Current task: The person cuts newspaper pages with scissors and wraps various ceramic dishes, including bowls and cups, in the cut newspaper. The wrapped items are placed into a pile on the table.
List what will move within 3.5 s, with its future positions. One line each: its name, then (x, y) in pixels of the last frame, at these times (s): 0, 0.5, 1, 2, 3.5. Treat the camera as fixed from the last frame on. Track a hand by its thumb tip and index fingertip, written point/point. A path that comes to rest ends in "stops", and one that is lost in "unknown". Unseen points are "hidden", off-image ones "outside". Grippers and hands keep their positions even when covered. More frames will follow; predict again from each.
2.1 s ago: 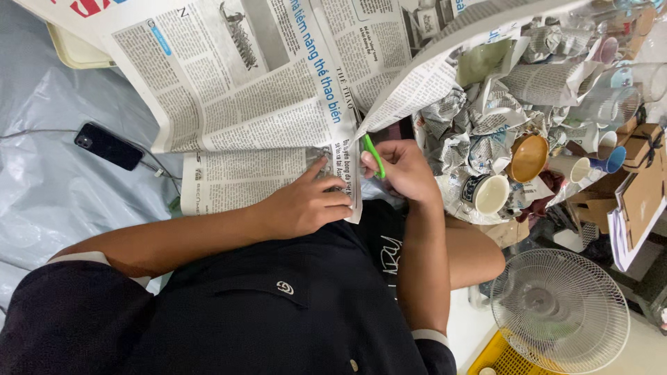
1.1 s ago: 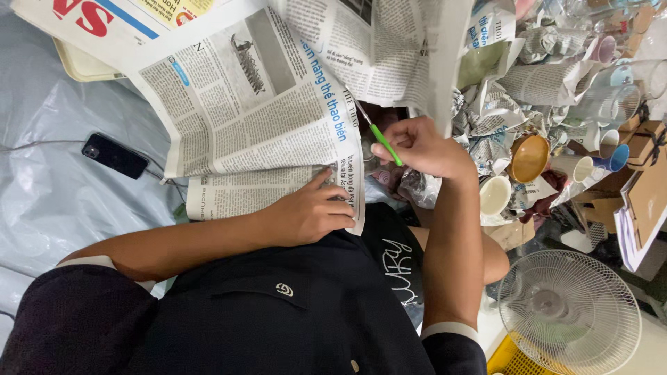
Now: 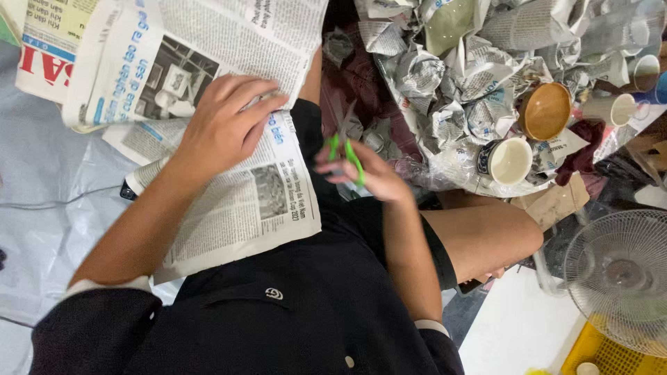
green-handled scissors: (345, 148) (345, 135) outside (456, 45) (346, 105)
newspaper sheet with blue headlines: (224, 130) (239, 128) (361, 148) (261, 84) (274, 57)
left hand: (267, 114)/(285, 100) (255, 99)/(266, 55) (304, 50)/outside (81, 12)/outside (229, 84)/(239, 82)
right hand: (344, 170)/(326, 151) (311, 149)/(325, 123) outside (495, 41)/(492, 29) (352, 116)/(368, 99)

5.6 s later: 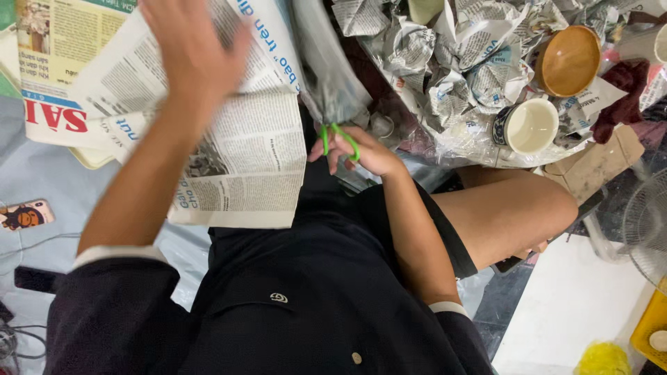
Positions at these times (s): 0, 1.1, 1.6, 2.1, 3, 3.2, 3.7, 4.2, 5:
green-handled scissors: (333, 135) (311, 175) (302, 171) (300, 167) (294, 152) (294, 150) (293, 137) (293, 128) (286, 108)
right hand: (338, 132)/(320, 145) (311, 185)/(308, 200) (294, 175)/(299, 188) (291, 173)/(294, 182) (287, 158)/(290, 173) (286, 158)/(290, 172) (285, 145)/(291, 160) (282, 135)/(288, 152) (277, 116)/(289, 137)

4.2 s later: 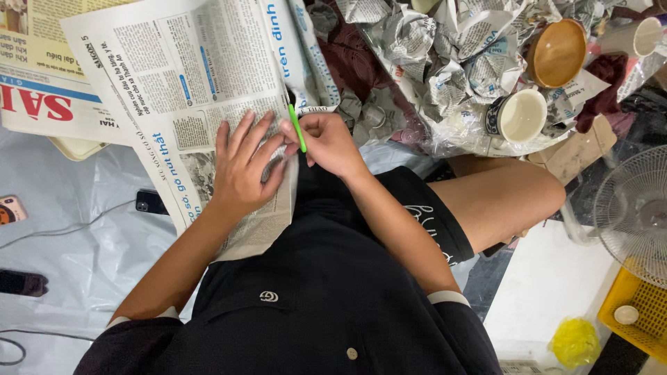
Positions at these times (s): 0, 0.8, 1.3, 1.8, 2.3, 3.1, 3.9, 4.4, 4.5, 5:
green-handled scissors: (294, 117) (289, 96) (286, 84) (284, 73) (288, 57) (336, 70) (320, 117) (334, 125) (333, 118) (322, 102)
newspaper sheet with blue headlines: (200, 115) (202, 118) (205, 122) (204, 122) (206, 123) (215, 121) (240, 76) (248, 72) (248, 70) (241, 65)
left hand: (281, 162)/(281, 134) (286, 168)/(285, 135) (287, 169)/(287, 140) (287, 169)/(288, 142) (287, 169)/(289, 143) (283, 139)/(287, 125) (344, 117)/(336, 102) (345, 103)/(346, 90) stops
right hand: (284, 124)/(288, 141) (280, 104)/(289, 126) (272, 92)/(282, 114) (273, 85)/(290, 110) (276, 63)/(290, 90) (317, 83)/(327, 79) (321, 136)/(323, 121) (333, 126)/(334, 130) (332, 118)/(334, 126) (327, 107)/(331, 103)

